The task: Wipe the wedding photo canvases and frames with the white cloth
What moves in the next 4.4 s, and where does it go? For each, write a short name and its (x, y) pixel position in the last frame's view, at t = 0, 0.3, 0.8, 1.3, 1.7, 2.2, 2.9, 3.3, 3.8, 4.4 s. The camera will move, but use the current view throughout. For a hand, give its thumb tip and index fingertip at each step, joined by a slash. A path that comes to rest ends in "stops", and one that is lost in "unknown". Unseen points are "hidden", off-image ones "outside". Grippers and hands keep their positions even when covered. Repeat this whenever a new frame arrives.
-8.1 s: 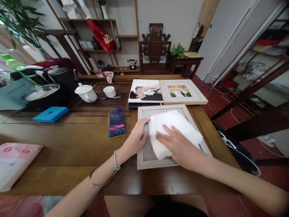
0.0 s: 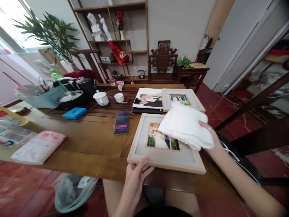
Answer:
white cloth: hidden (183, 125) (183, 126) (182, 126) (182, 126) (184, 135) (189, 151) (182, 120) (188, 150) (186, 160)
left hand: (147, 157)/(141, 150) (138, 165)/(141, 171) (145, 131)/(146, 121) (144, 132)/(146, 123) (145, 135)/(151, 128) (147, 135)/(152, 127) (147, 135)/(151, 123) stops

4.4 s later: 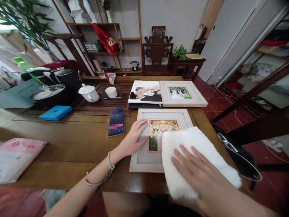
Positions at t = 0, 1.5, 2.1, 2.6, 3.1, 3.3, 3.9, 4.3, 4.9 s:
white cloth: (195, 162) (179, 120) (166, 164) (191, 125) (182, 167) (187, 141) (154, 111) (190, 119) (168, 157)
left hand: (148, 136)/(152, 122) (144, 132)/(151, 122) (140, 128)/(147, 120) (145, 133)/(150, 123) (145, 132)/(151, 123) (145, 133)/(150, 123) (146, 133)/(152, 130) (144, 132)/(149, 124) (140, 127)/(145, 120)
right hand: (193, 180)/(170, 157) (168, 133)/(162, 118) (149, 179)/(142, 160) (198, 140)/(182, 125) (188, 189)/(163, 166) (188, 160)/(169, 141) (159, 124)/(143, 116) (192, 123)/(181, 120) (167, 180)/(149, 160)

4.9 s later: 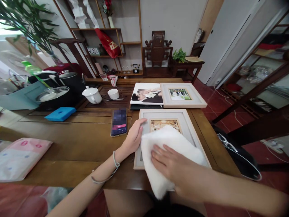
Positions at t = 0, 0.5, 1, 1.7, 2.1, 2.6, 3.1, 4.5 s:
white cloth: (169, 156) (188, 116) (200, 160) (186, 121) (193, 152) (189, 127) (186, 134) (181, 121)
left hand: (142, 127)/(147, 120) (146, 131)/(152, 127) (146, 132)/(152, 127) stops
right hand: (169, 177)/(151, 158) (191, 127)/(180, 115) (199, 178)/(175, 156) (188, 137)/(173, 123) (197, 170)/(176, 151) (185, 143)/(172, 127) (189, 151)/(168, 133) (172, 132)/(164, 116)

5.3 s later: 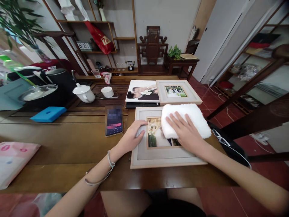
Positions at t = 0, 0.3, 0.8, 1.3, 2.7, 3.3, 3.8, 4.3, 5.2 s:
white cloth: (185, 121) (174, 122) (158, 162) (196, 136) (183, 117) (176, 117) (152, 111) (190, 113) (194, 149)
left hand: (144, 130)/(149, 123) (144, 128)/(148, 122) (141, 125)/(146, 121) (143, 129)/(147, 121) stops
right hand: (181, 135)/(167, 119) (163, 130)/(158, 114) (142, 177)/(136, 156) (206, 154)/(179, 136) (179, 132)/(167, 117) (181, 132)/(164, 121) (154, 121)/(139, 115) (188, 120)/(175, 112) (186, 165)/(171, 148)

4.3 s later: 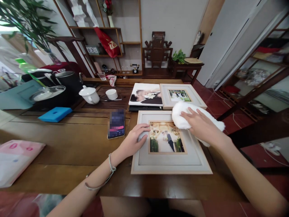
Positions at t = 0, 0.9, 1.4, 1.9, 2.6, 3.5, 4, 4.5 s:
white cloth: (194, 119) (198, 158) (182, 135) (184, 135) (173, 148) (189, 139) (186, 125) (186, 119)
left hand: (147, 135)/(152, 132) (147, 135)/(152, 125) stops
right hand: (192, 126)/(178, 117) (190, 175)/(174, 155) (172, 150)/(162, 134) (180, 151)/(166, 135) (179, 168)/(157, 152) (186, 150)/(175, 144) (185, 141)/(169, 127) (185, 131)/(173, 120)

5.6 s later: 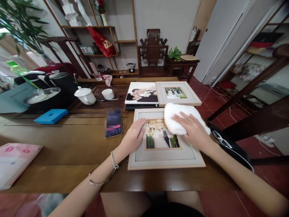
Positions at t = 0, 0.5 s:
white cloth: (184, 119) (190, 165)
right hand: (185, 131)/(171, 118) (189, 186)/(166, 161)

